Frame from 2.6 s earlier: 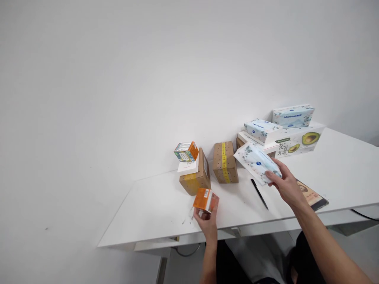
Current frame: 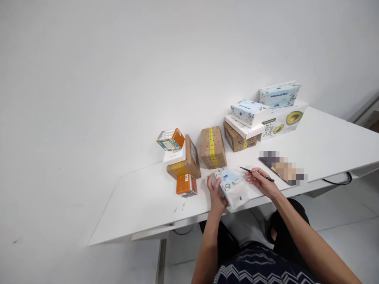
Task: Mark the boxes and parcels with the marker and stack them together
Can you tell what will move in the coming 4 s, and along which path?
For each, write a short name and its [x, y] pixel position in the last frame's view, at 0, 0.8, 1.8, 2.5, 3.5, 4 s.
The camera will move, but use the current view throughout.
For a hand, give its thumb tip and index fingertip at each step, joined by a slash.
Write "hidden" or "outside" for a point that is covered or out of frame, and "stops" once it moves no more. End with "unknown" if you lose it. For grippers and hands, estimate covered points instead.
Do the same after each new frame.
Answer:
blue and white tissue pack: [231, 188] [231, 178] [233, 179] [232, 183] [231, 183] [232, 179]
black marker pen: [257, 174] [252, 177] [265, 170] [238, 158] [233, 161] [254, 156]
left hand: [229, 192]/[220, 178] [219, 181]/[216, 171] [239, 186]/[236, 179] stops
right hand: [253, 171]/[253, 172] [244, 180]/[244, 174] [256, 161]/[254, 167] [227, 163]/[228, 166] [224, 165]/[226, 169] [248, 162]/[249, 165]

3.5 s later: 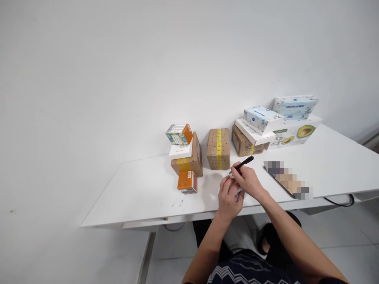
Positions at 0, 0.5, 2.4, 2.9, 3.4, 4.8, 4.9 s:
blue and white tissue pack: [236, 186] [238, 182] hidden hidden hidden [226, 190] [215, 191]
black marker pen: [242, 164] [261, 163] [249, 179] stops
smartphone in picture case: [287, 180] [287, 180] [244, 201] [245, 200] [252, 195] [288, 180] [288, 180]
right hand: [231, 168]/[233, 172] [254, 169]/[255, 171] [245, 220]/[246, 187] [246, 219]/[246, 187] [260, 202]/[252, 178] [269, 180]/[269, 173] [268, 181]/[268, 173]

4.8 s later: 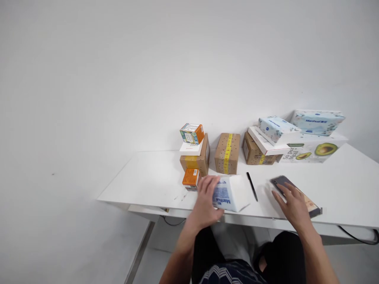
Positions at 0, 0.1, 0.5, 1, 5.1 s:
blue and white tissue pack: [228, 192] [217, 190] [189, 173] [189, 173] [186, 171]
black marker pen: [252, 186] [252, 186] [252, 186] [252, 186] [330, 193]
dotted cardboard box with yellow tape: [227, 153] [227, 153] [227, 153] [227, 153] [247, 193]
left hand: [219, 206]/[219, 178] [208, 203]/[210, 175] [182, 180]/[191, 161] [182, 176]/[192, 165] [247, 199]/[250, 196]
right hand: [275, 193]/[277, 185] [274, 193]/[276, 186] [271, 197]/[271, 190] [264, 196]/[263, 192] [316, 178]/[290, 179]

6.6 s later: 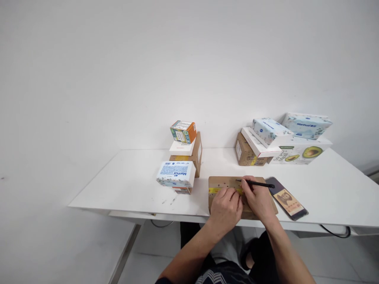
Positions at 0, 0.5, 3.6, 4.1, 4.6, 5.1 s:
black marker pen: [256, 183] [300, 205] hidden hidden hidden [266, 202]
smartphone in picture case: [287, 198] [287, 198] [246, 216] [246, 216] [284, 216] [291, 196]
right hand: [243, 180]/[240, 182] [279, 185]/[277, 178] [253, 201]/[236, 200] [252, 200]/[230, 196] [298, 206]/[269, 190] [284, 195]/[289, 187]

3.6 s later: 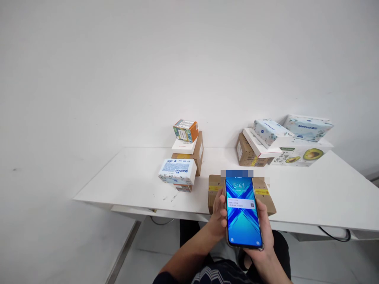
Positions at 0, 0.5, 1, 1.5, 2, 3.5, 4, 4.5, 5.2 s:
smartphone in picture case: [243, 209] [244, 209] [280, 212] [290, 197] [293, 199] stops
dotted cardboard box with yellow tape: hidden hidden [240, 195] [237, 191] [233, 184] [211, 152] stops
blue and white tissue pack: [274, 133] [274, 133] [274, 133] [274, 133] [274, 133] [272, 133] [234, 196] [233, 200] [237, 194]
right hand: [251, 198]/[235, 197] [251, 197]/[229, 193] [294, 203]/[268, 188] [284, 196]/[289, 188] [260, 197]/[262, 183] [273, 138]/[288, 129] [252, 198]/[240, 193] [247, 208]/[242, 199] [250, 205]/[252, 190]

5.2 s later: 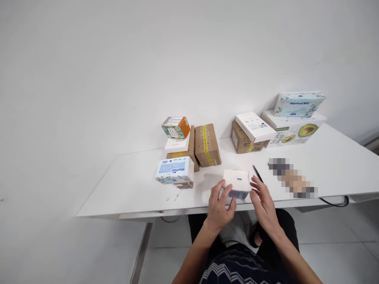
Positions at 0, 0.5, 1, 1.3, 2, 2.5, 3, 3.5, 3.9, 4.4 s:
black marker pen: [259, 176] [259, 176] [259, 176] [259, 176] [259, 176] [259, 177] [280, 174] [236, 171] [231, 167] [230, 169]
blue and white tissue pack: [236, 184] [236, 182] [229, 185] [226, 188] [226, 188] [231, 184] [231, 183] [229, 184] stops
left hand: [232, 199]/[232, 185] [230, 195]/[231, 184] [234, 197]/[231, 180] [227, 199]/[230, 189] [226, 198]/[223, 186] [234, 198]/[218, 178] [233, 193]/[221, 176] [234, 192]/[238, 184] stops
right hand: [251, 192]/[251, 177] [239, 193]/[237, 181] [240, 192]/[240, 182] [244, 191]/[243, 185] [244, 189]/[238, 184] [259, 178]/[260, 171] [271, 171]/[269, 166] [229, 168]/[230, 167] [226, 166]/[227, 172] [226, 167]/[228, 173]

